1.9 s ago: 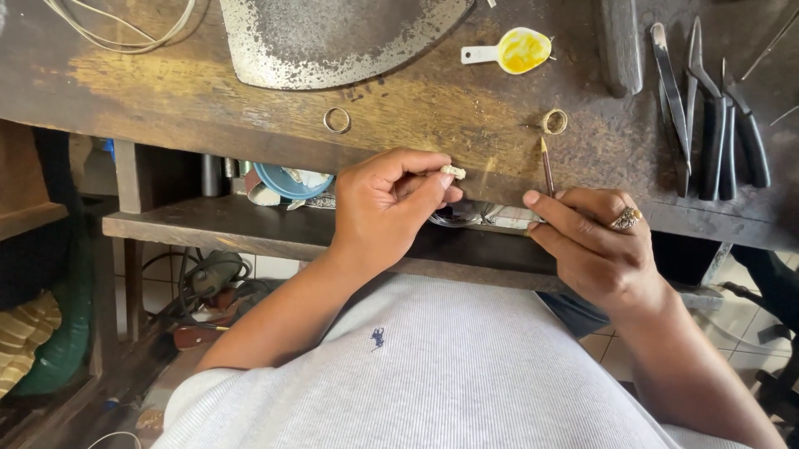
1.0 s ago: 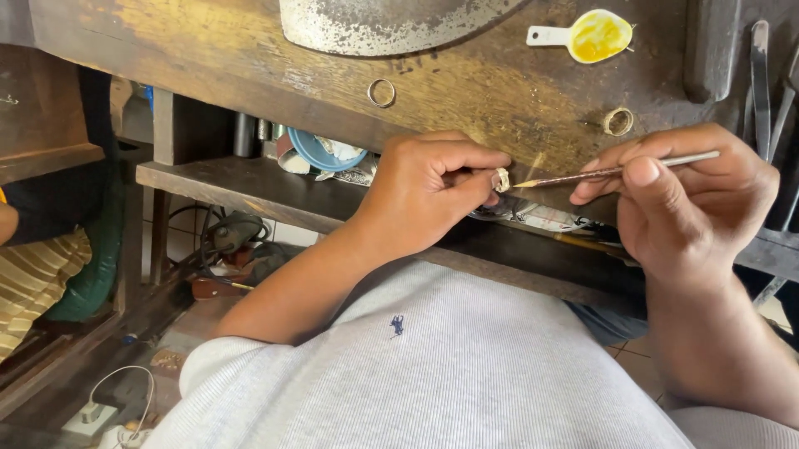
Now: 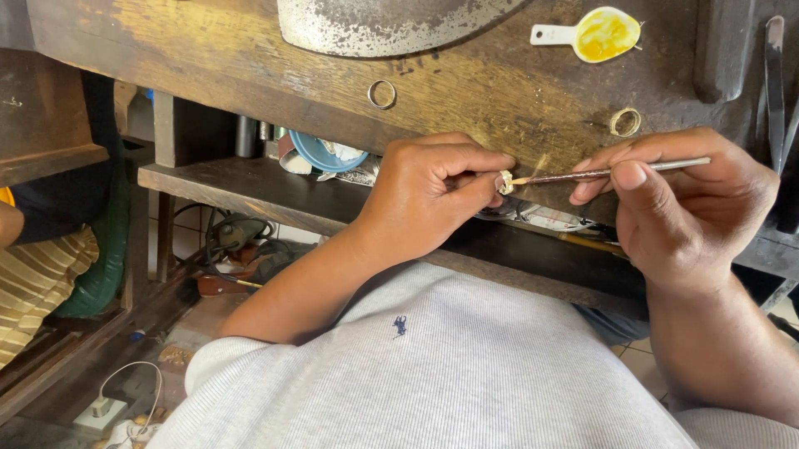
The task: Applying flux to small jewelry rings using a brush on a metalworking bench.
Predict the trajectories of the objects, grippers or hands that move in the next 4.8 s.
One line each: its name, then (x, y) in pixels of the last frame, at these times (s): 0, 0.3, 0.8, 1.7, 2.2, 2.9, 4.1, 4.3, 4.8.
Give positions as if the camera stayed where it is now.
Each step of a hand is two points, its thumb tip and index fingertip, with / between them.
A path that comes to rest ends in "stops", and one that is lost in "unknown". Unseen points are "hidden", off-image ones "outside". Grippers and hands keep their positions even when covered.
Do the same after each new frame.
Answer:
wide textured metal ring: (503, 182) (503, 182) (500, 178) (501, 178) (498, 157) (521, 187) (555, 207) (546, 180) (548, 96)
thin brown-handled brush: (611, 172) (616, 172) (624, 176) (626, 173) (659, 186) (570, 245) (627, 225) (652, 201) outside
left hand: (500, 177)/(511, 165) (497, 176)/(511, 167) (496, 175)/(507, 168) (500, 174)/(507, 163) (487, 170)/(489, 154) (515, 204)/(512, 179) (547, 207)/(568, 154) (540, 174)/(566, 133) (536, 84)/(561, 72)
right hand: (625, 171)/(614, 160) (633, 169)/(625, 159) (646, 170)/(637, 163) (649, 168)/(638, 159) (691, 175)/(661, 173) (545, 210)/(532, 203) (565, 190)/(559, 185) (597, 166)/(591, 148) outside/(749, 27)

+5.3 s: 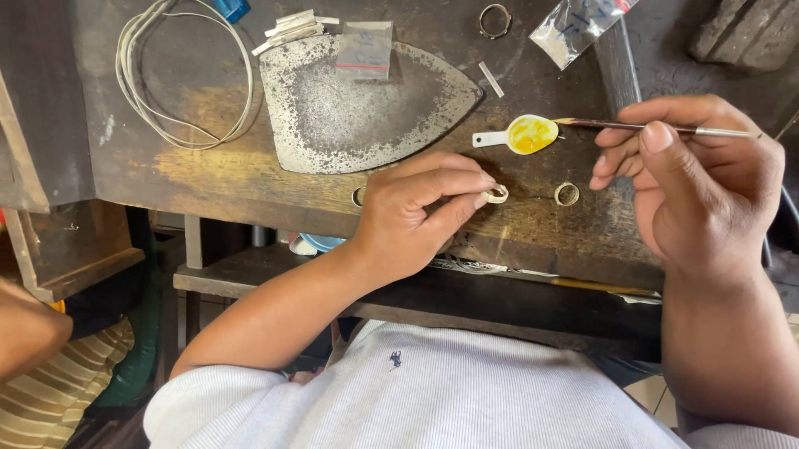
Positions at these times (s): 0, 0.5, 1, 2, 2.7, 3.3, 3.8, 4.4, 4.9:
wide textured metal ring: (496, 193) (500, 193) (496, 195) (493, 192) (507, 205) stops
thin brown-handled brush: (659, 128) (651, 130) (618, 110) (616, 117) (626, 206) (599, 204) (597, 202) (597, 204) (616, 201)
left hand: (484, 191)/(491, 184) (486, 195)/(494, 192) (484, 192)/(489, 188) (483, 193)/(487, 191) (495, 201)/(502, 206) stops
right hand: (646, 130)/(624, 122) (636, 127)/(625, 118) (594, 99)/(607, 112) (598, 109)/(603, 110) (632, 199)/(627, 205) (600, 198)/(602, 201) (600, 196)/(601, 199) (596, 198)/(600, 199) (615, 193)/(619, 192)

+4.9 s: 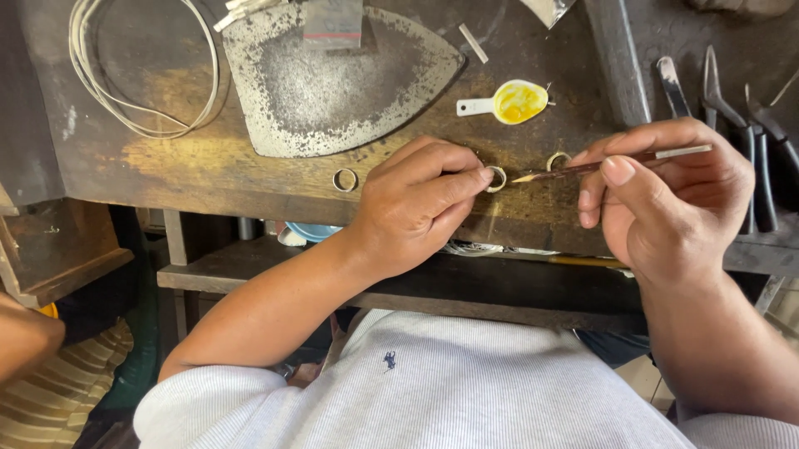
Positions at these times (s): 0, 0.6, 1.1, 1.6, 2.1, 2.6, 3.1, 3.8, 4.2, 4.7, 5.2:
wide textured metal ring: (494, 178) (489, 170) (487, 166) (491, 161) (493, 163) (494, 163) (493, 162) (470, 151) (468, 161) stops
thin brown-handled brush: (612, 165) (608, 79) (607, 77) (621, 166) (602, 170) (600, 168) (615, 163) (613, 161) (609, 169) (561, 171) (558, 171)
left hand: (483, 173)/(487, 179) (480, 168)/(482, 169) (478, 164)/(478, 165) (478, 162)/(484, 164) (478, 163)/(488, 165) (482, 162)/(488, 164) (481, 163)/(487, 167) (471, 163)/(469, 158) (466, 170)/(464, 173) (458, 164)/(455, 169) (464, 164)/(458, 169)
right hand: (610, 156)/(615, 155) (593, 67)/(596, 78) (593, 63)/(595, 77) (617, 153)/(616, 155) (594, 162)/(594, 162) (585, 162)/(591, 160) (616, 158)/(615, 155) (627, 149)/(604, 151) (624, 160)/(605, 157) (564, 178)/(565, 169) (554, 169)/(550, 161)

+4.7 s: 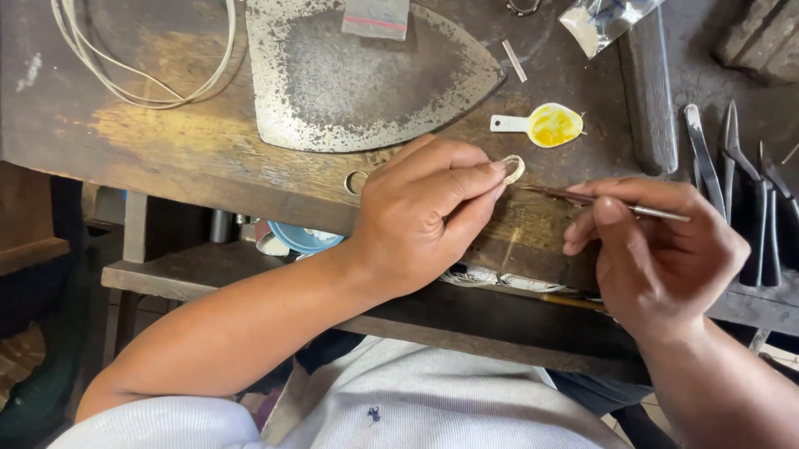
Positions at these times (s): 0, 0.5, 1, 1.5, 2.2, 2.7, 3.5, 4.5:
wide textured metal ring: (512, 168) (513, 174) (516, 183) (519, 183) (519, 184) (520, 185) (519, 186) (511, 176)
thin brown-handled brush: (602, 202) (595, 203) (640, 199) (629, 197) stops
left hand: (502, 178)/(500, 182) (509, 179)/(503, 182) (510, 188)/(507, 199) (510, 188)/(509, 199) (511, 187)/(507, 200) (512, 187)/(508, 199) (512, 188)/(506, 201) (508, 182)/(503, 195)
right hand: (607, 209)/(604, 201) (592, 200)/(586, 191) (659, 205)/(646, 199) (645, 208)/(639, 193) (643, 208)/(632, 192) (648, 207)/(631, 192) (651, 204)/(633, 194) (641, 197)/(628, 192)

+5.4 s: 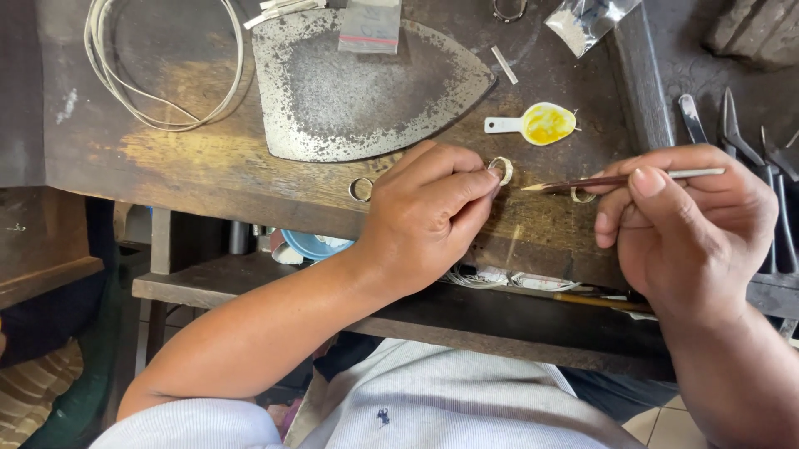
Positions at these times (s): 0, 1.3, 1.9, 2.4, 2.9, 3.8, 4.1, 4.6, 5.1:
thin brown-handled brush: (623, 180) (613, 176) (618, 185) (612, 185) (613, 185) (613, 184) (626, 183) (647, 173) (646, 173)
right hand: (640, 172)/(628, 181) (633, 167)/(615, 185) (636, 187)/(623, 176) (623, 192)/(614, 175) (624, 192)/(615, 176) (625, 189)/(614, 175) (646, 188)/(633, 178) (659, 174)/(654, 176) (658, 165)/(649, 167)

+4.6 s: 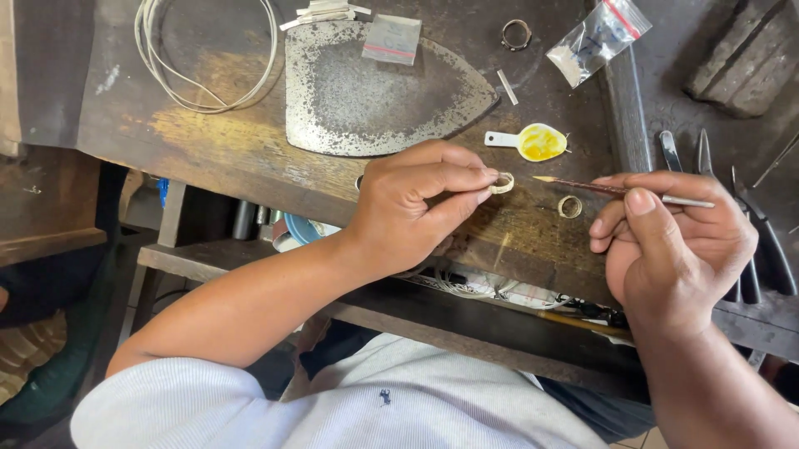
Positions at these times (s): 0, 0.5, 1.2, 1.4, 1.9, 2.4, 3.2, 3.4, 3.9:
thin brown-handled brush: (623, 191) (622, 190) (625, 141) (625, 141) (624, 183) (597, 219) (586, 222) (613, 212) (595, 193)
right hand: (633, 193)/(629, 194) (632, 184)/(625, 186) (628, 128)/(623, 139) (627, 130)/(625, 138) (639, 180)/(633, 181) (601, 221)/(607, 215) (590, 219)/(592, 216) (622, 214)/(618, 206) (596, 191)/(595, 184)

